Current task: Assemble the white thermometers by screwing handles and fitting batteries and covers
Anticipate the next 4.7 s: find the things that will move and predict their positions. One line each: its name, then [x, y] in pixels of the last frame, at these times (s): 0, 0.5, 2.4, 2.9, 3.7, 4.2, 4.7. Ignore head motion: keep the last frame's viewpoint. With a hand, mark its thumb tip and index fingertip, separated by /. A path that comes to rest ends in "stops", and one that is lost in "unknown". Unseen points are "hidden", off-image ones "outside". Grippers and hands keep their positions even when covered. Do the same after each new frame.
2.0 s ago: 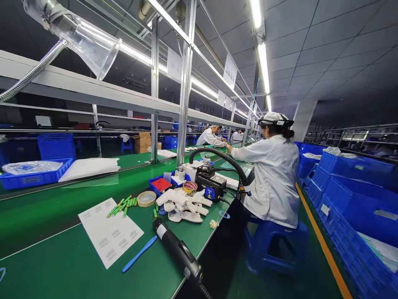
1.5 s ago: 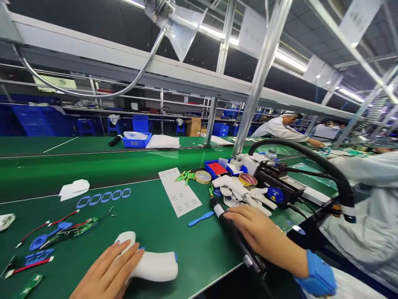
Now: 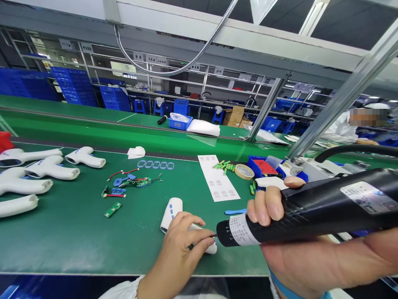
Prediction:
black electric screwdriver: [311, 212] [263, 188] [276, 243] hidden hidden hidden hidden
white thermometer: [185, 229] [187, 228] hidden hidden [157, 275] [155, 291] outside
blue battery cover: [216, 239] [216, 239] hidden hidden [155, 220] [161, 230] [168, 237]
pair of green batteries: hidden hidden hidden hidden [163, 224] [161, 234] [168, 244]
left hand: [210, 236]/[217, 235] [208, 249]/[207, 227] unknown
right hand: outside/[298, 185] [287, 184]/[239, 173] [288, 226]/[268, 222] [213, 169]/[212, 165] [162, 218]/[168, 208] [153, 248]/[166, 233] [166, 250]/[173, 240]

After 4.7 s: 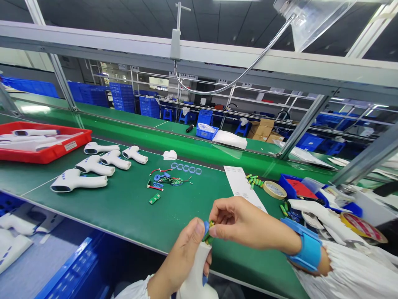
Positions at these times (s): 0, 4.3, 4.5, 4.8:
black electric screwdriver: hidden [321, 280] [378, 276] [385, 227]
white thermometer: [197, 274] [224, 223] stops
blue battery cover: [206, 228] [248, 250] [248, 252] [251, 253]
left hand: [203, 221]/[206, 236] [251, 248]/[241, 242] [253, 276]/[244, 263] [246, 269]/[249, 253]
right hand: [210, 235]/[214, 229] [347, 277]/[305, 261] [347, 257]/[347, 242] outside/[375, 196]

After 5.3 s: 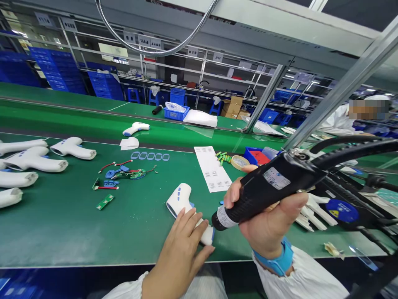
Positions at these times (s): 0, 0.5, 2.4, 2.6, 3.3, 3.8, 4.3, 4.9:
black electric screwdriver: [264, 187] [253, 189] [261, 199] stops
white thermometer: [188, 213] [188, 213] hidden [189, 155] [161, 229] [169, 222] [170, 214] [169, 214]
blue battery cover: [213, 235] [213, 236] hidden hidden [205, 228] [211, 232] [208, 221] [207, 218]
blue plastic pry tool: hidden hidden hidden hidden [224, 211] [216, 226] hidden hidden
right hand: [313, 198]/[246, 172] [288, 197]/[231, 178] [291, 213]/[282, 207] [292, 214]/[283, 209] [225, 210]/[226, 214] [212, 223]/[213, 226] [203, 216]/[206, 220] [203, 214]/[206, 218]

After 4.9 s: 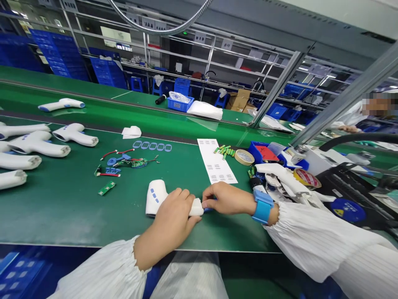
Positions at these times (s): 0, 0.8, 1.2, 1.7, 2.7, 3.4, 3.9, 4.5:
white thermometer: [169, 203] [168, 202] [168, 201] [176, 187] [187, 145] [195, 122] [191, 132] [189, 136]
left hand: [199, 215]/[195, 207] [200, 215]/[194, 205] [200, 215]/[194, 207] [151, 155]/[164, 156] [180, 210]/[186, 210] [180, 212]/[187, 212] [180, 212]/[188, 215] [181, 210]/[186, 211]
right hand: [204, 205]/[206, 209] [204, 204]/[206, 207] [206, 203]/[208, 205] [212, 215]/[210, 182] [195, 142]/[195, 125] [199, 136]/[203, 116] [202, 137]/[203, 120] [200, 145]/[200, 126]

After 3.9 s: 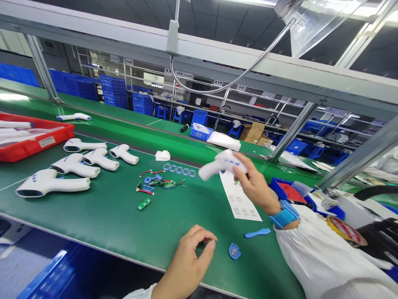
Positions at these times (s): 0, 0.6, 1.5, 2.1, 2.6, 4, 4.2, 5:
black electric screwdriver: [301, 235] [301, 235] [301, 235] [301, 235] [301, 235] [301, 235] [342, 278] [314, 206]
white thermometer: [223, 164] [221, 167] [210, 241] [222, 239] [226, 240] [218, 247] [220, 247] [216, 246]
blue battery cover: [234, 251] [234, 251] [245, 235] [244, 235] [242, 236] [247, 261] stops
left hand: [212, 239]/[218, 244] [214, 237]/[217, 240] [224, 244]/[218, 229] [230, 249]/[239, 237] [235, 250]/[240, 240] [213, 245]/[223, 241] [225, 260]/[224, 243] [230, 263]/[229, 244]
right hand: [233, 170]/[233, 155] [231, 177]/[231, 160] [249, 238]/[237, 228] [250, 234]/[242, 224] [239, 249]/[227, 225] [343, 278]/[298, 260] [327, 271]/[305, 257] [347, 216]/[285, 195]

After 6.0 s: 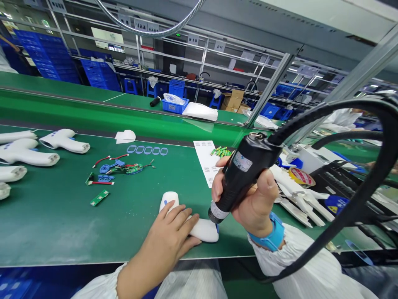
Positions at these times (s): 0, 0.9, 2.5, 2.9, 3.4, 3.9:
black electric screwdriver: [241, 176] hidden [267, 217] stops
white thermometer: [185, 223] [186, 222] [154, 244] [159, 269] [165, 281] [162, 292]
blue battery cover: [218, 228] [217, 226] [150, 212] [161, 208] [172, 214] [166, 215]
pair of green batteries: hidden hidden [211, 150] [183, 201] [184, 211] [175, 229]
left hand: [200, 235]/[200, 216] [207, 244]/[205, 217] [158, 208]/[170, 221] [162, 209]/[173, 223] [172, 216]/[181, 221] [167, 219]/[179, 226]
right hand: [267, 170]/[219, 165] [305, 180]/[277, 151] [210, 152]/[210, 150] [182, 200]/[180, 201] [177, 222]/[176, 226] [175, 223]/[177, 216]

